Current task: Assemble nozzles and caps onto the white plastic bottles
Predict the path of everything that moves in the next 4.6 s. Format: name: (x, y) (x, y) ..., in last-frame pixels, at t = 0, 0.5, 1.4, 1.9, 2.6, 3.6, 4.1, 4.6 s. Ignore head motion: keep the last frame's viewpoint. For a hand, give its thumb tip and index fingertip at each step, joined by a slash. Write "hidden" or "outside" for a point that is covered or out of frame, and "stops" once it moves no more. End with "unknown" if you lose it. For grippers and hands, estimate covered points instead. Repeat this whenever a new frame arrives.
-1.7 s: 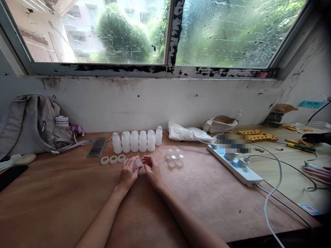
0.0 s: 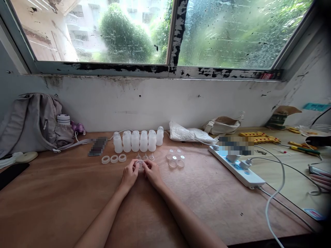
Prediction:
white screw collar ring: (141, 166) (141, 165) (141, 166) (141, 164) (137, 165) (141, 165) (137, 162) (131, 159)
clear silicone nozzle: (141, 165) (141, 163) (141, 164) (142, 163) (140, 165) (143, 163) (138, 158) (131, 155)
left hand: (138, 164)/(140, 162) (139, 164)/(140, 165) (140, 164)/(141, 164) (140, 166)/(141, 162) (136, 162)/(140, 161) (143, 164)/(145, 159) (139, 160)/(136, 159) (132, 158)/(129, 154)
right hand: (142, 163)/(140, 163) (142, 163)/(139, 167) (143, 164)/(141, 166) (143, 165)/(142, 164) (141, 164)/(142, 162) (145, 160)/(145, 163) (150, 126)/(150, 124) (151, 131)/(152, 126)

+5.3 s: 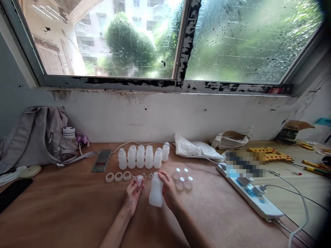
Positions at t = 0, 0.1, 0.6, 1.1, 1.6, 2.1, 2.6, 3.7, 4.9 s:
white plastic bottle: (156, 192) (154, 196) (155, 205) (156, 205) (156, 195) (150, 192) (142, 189) (145, 190) (151, 198)
white screw collar ring: (139, 180) (142, 182) (148, 186) (149, 185) (155, 178) (157, 178) (153, 181) (157, 185) (162, 191)
clear silicone nozzle: (141, 178) (144, 178) (146, 182) (148, 180) (156, 174) (159, 175) (157, 179) (161, 183) hidden
left hand: (138, 181)/(139, 177) (140, 182)/(141, 178) (146, 185)/(148, 181) (145, 185)/(147, 180) (152, 192)/(148, 181) (148, 190)/(144, 182) (136, 182)/(138, 184) (138, 182)/(139, 185) (153, 199)/(150, 193)
right hand: (160, 173)/(160, 172) (156, 178)/(156, 177) (151, 183)/(149, 187) (152, 183)/(150, 185) (159, 177)/(154, 179) (159, 178)/(156, 176) (155, 185)/(153, 176) (159, 180)/(161, 187) (161, 183)/(159, 186)

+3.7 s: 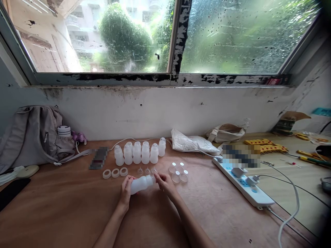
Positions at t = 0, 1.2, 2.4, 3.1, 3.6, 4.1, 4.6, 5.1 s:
white plastic bottle: (140, 185) (146, 192) (143, 187) (144, 188) (143, 193) (143, 194) (148, 171) (153, 138)
white screw collar ring: (153, 179) (157, 185) (156, 184) (156, 185) (155, 189) (155, 190) (161, 167) (156, 133)
clear silicone nozzle: (156, 178) hidden (160, 183) (160, 185) (159, 188) (159, 189) (165, 166) hidden
clear plastic cap: (176, 178) (176, 178) (162, 182) (161, 185) (159, 188) (159, 189) (165, 166) (158, 131)
left hand: (133, 177)/(135, 180) (148, 193)/(145, 187) (142, 184)/(141, 183) (142, 186)/(142, 185) (140, 190)/(140, 190) (140, 190)/(140, 191) (141, 187)/(133, 175) (132, 178)/(132, 174)
right hand: (154, 175)/(156, 181) (155, 177)/(154, 180) (167, 180)/(168, 179) (165, 181)/(165, 185) (163, 184)/(164, 189) (161, 186)/(162, 191) (167, 169)/(167, 168) (155, 133)/(156, 130)

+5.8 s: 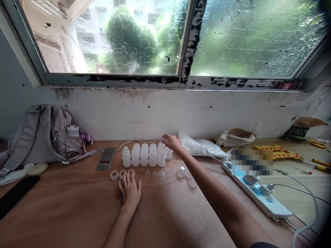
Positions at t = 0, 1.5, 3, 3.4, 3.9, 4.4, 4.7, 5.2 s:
white screw collar ring: (131, 174) (150, 186) (152, 188) (153, 189) (153, 190) (153, 187) (158, 185) (161, 184)
clear silicone nozzle: (161, 175) (154, 187) (152, 188) (152, 187) (153, 188) (153, 186) (158, 183) (160, 183)
left hand: (137, 182)/(133, 172) (151, 191)/(152, 180) (150, 191)/(152, 186) (151, 187)/(153, 185) (152, 187)/(152, 191) (152, 183)/(153, 185) (156, 180)/(157, 182) (159, 179)/(158, 184)
right hand: (163, 140)/(163, 138) (158, 193)/(154, 181) (155, 190)/(153, 189) (154, 186)/(153, 188) (153, 186)/(155, 191) (155, 182)/(154, 186) (159, 180)/(159, 184) (161, 179)/(162, 183)

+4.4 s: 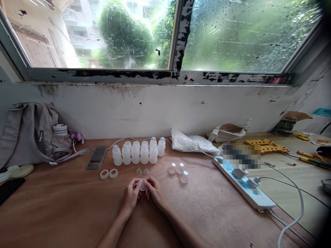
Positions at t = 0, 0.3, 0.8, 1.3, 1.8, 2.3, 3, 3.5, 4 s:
white screw collar ring: (143, 185) (148, 182) (150, 182) (153, 182) stops
clear silicone nozzle: (143, 184) (148, 181) (150, 180) (153, 181) stops
left hand: (142, 181)/(143, 183) (146, 178)/(147, 180) (149, 177)/(149, 181) (151, 179)/(151, 182) stops
right hand: (144, 180)/(144, 184) (149, 177)/(149, 181) (151, 177)/(152, 181) (153, 179)/(153, 181) (155, 179)/(153, 182) (154, 180)/(155, 184) stops

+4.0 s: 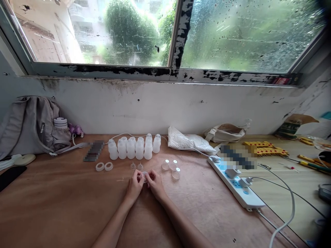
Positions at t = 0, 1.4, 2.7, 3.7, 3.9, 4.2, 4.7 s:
clear silicone nozzle: (145, 176) (145, 174) (146, 176) (151, 175) (153, 174) stops
left hand: (144, 174)/(143, 177) (144, 178)/(145, 173) (143, 173)/(145, 171) (145, 170)/(145, 168) (143, 150)/(143, 147) (145, 131)/(144, 130) (146, 136)/(145, 135)
right hand: (145, 173)/(147, 177) (147, 177)/(146, 174) (148, 172)/(146, 173) (153, 169)/(153, 175) (155, 166)/(156, 174) (153, 169)/(155, 173) (153, 168)/(155, 172)

